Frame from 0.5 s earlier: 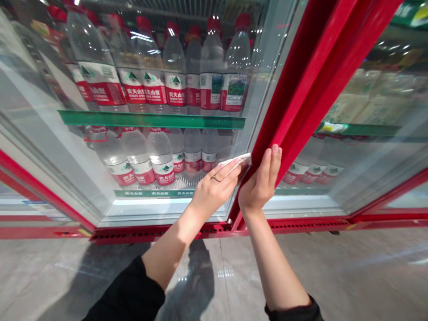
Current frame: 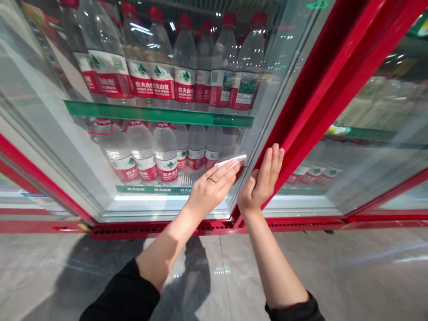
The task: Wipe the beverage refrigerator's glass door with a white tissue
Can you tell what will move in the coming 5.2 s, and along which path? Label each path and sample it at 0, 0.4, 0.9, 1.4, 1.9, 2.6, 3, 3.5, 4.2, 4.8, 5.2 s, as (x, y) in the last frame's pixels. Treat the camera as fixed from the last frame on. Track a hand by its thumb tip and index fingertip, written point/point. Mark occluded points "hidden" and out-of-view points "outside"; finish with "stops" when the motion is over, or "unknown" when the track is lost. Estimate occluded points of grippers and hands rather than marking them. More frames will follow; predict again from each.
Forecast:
white tissue: (233, 163) (229, 140) (226, 151) (214, 162) (204, 157) (200, 146) (175, 158) (164, 147) (129, 134) (80, 148) (65, 129)
left hand: (226, 181)/(251, 170) (219, 166)/(242, 144) (219, 174)/(242, 156) (211, 177)/(226, 169) (198, 172)/(213, 157) (194, 165)/(209, 146) (169, 175)/(187, 160) (157, 168)/(170, 151) (131, 159)/(137, 139) (88, 168)/(75, 145) (79, 159)/(65, 132)
right hand: (257, 175)/(271, 150) (254, 176)/(268, 150) (249, 174)/(261, 148) (244, 176)/(250, 151) (233, 171)/(239, 147) (215, 168)/(226, 143) (201, 170)/(203, 146) (184, 171)/(181, 146) (176, 174)/(166, 147) (160, 175)/(134, 148) (153, 174)/(128, 148)

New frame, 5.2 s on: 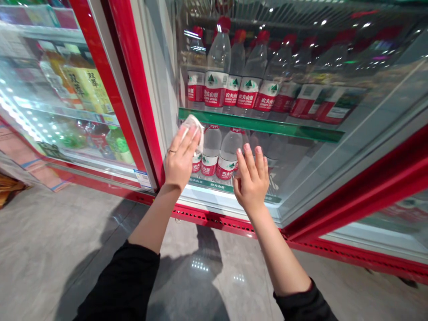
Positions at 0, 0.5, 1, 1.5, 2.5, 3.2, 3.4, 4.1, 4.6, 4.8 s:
white tissue: (193, 130) (204, 138) (190, 143) (173, 131) (192, 144) (180, 163) (178, 160) (170, 159) (172, 156) (192, 163)
left hand: (188, 152)/(201, 134) (191, 155)/(210, 141) (181, 157)/(197, 146) (169, 148)/(179, 132) (183, 160)/(198, 144) (175, 178)/(186, 163) (173, 176)/(182, 161) (168, 173)/(172, 156) (170, 169)/(176, 155) (186, 176)/(195, 167)
right hand: (241, 174)/(237, 150) (235, 172)/(233, 145) (230, 172)/(230, 146) (221, 174)/(218, 148) (238, 158)/(241, 123) (210, 203)/(194, 181) (208, 201)/(194, 179) (201, 187)/(190, 161) (203, 187)/(193, 162) (200, 188)/(188, 164)

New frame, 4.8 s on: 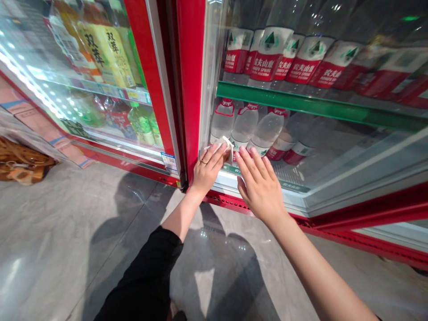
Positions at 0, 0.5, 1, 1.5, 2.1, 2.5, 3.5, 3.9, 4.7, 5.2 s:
white tissue: (224, 148) (222, 144) (229, 148) (229, 150) (236, 149) (239, 156) (248, 163) (248, 142) (270, 165) (278, 168)
left hand: (217, 162)/(226, 153) (217, 159)/(226, 149) (222, 163)/(234, 154) (221, 165)/(233, 154) (228, 162)/(237, 153) (233, 168)/(242, 161) (243, 176)/(252, 166) (242, 161)/(254, 144) (259, 179)/(278, 169) (269, 182)/(282, 173)
right hand: (240, 177)/(237, 152) (242, 177)/(241, 152) (246, 175)/(245, 150) (252, 177)/(250, 151) (280, 190)/(277, 167) (290, 190)/(286, 167) (303, 198)/(296, 175) (305, 198)/(296, 172) (312, 199)/(308, 173) (318, 197)/(315, 172)

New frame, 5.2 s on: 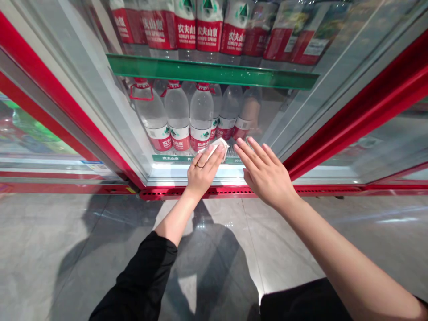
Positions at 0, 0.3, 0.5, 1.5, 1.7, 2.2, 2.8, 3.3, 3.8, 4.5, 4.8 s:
white tissue: (218, 148) (204, 149) (220, 151) (230, 150) (238, 143) (245, 146) (248, 146) (256, 147) (267, 149) (284, 153) (271, 154)
left hand: (213, 164)/(223, 151) (201, 163)/(213, 150) (213, 166)/(225, 154) (222, 167)/(234, 153) (231, 158)/(246, 145) (239, 161)/(253, 148) (240, 160)/(257, 147) (245, 164)/(266, 151) (254, 163)/(279, 153) (269, 168)/(297, 156) (257, 169)/(283, 158)
right hand: (248, 167)/(234, 143) (256, 164)/(245, 140) (257, 166)/(246, 141) (266, 168)/(256, 143) (266, 167)/(257, 142) (276, 166)/(270, 139) (287, 165)/(277, 139) (296, 167)/(294, 144) (304, 170)/(318, 149) (297, 177)/(317, 159) (302, 179)/(317, 160)

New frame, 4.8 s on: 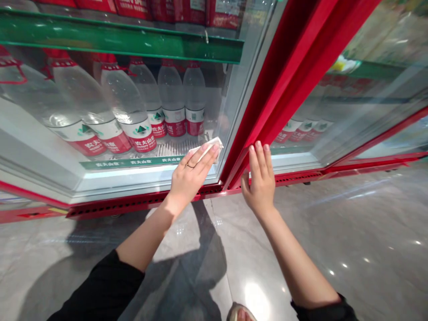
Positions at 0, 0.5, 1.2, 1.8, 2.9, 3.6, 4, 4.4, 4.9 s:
white tissue: (211, 147) (220, 136) (224, 160) (220, 154) (179, 145) (149, 145) (148, 147) (148, 143) (119, 149)
left hand: (202, 167)/(219, 150) (213, 158)/(229, 138) (213, 175)/(228, 166) (209, 171)/(225, 158) (168, 163)/(187, 147) (142, 166)/(153, 147) (139, 167)/(154, 149) (140, 168)/(159, 154) (117, 168)/(141, 157)
right hand: (250, 172)/(253, 148) (245, 173)/(249, 149) (241, 180)/(241, 157) (233, 180)/(230, 159) (211, 183)/(200, 165) (201, 183)/(191, 164) (181, 176)/(159, 152) (164, 161)/(129, 127) (98, 120)/outside

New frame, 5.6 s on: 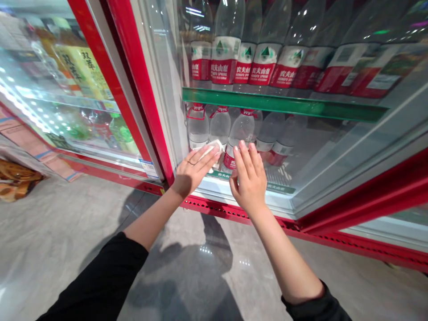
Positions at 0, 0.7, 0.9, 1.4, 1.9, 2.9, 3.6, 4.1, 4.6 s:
white tissue: (213, 150) (168, 134) (176, 153) (178, 155) (182, 157) (184, 154) (219, 178) (226, 176) (242, 174)
left hand: (200, 168)/(216, 154) (170, 152)/(167, 132) (176, 164)/(177, 147) (179, 166)/(178, 150) (184, 167)/(183, 152) (185, 168)/(185, 151) (211, 186)/(225, 182) (217, 185)/(233, 180) (231, 184)/(249, 178)
right hand: (238, 172)/(237, 147) (235, 176)/(231, 155) (234, 178)/(230, 157) (222, 184)/(215, 163) (224, 182)/(217, 160) (238, 182)/(229, 160) (262, 190)/(249, 172) (273, 192)/(260, 173) (286, 193)/(285, 175)

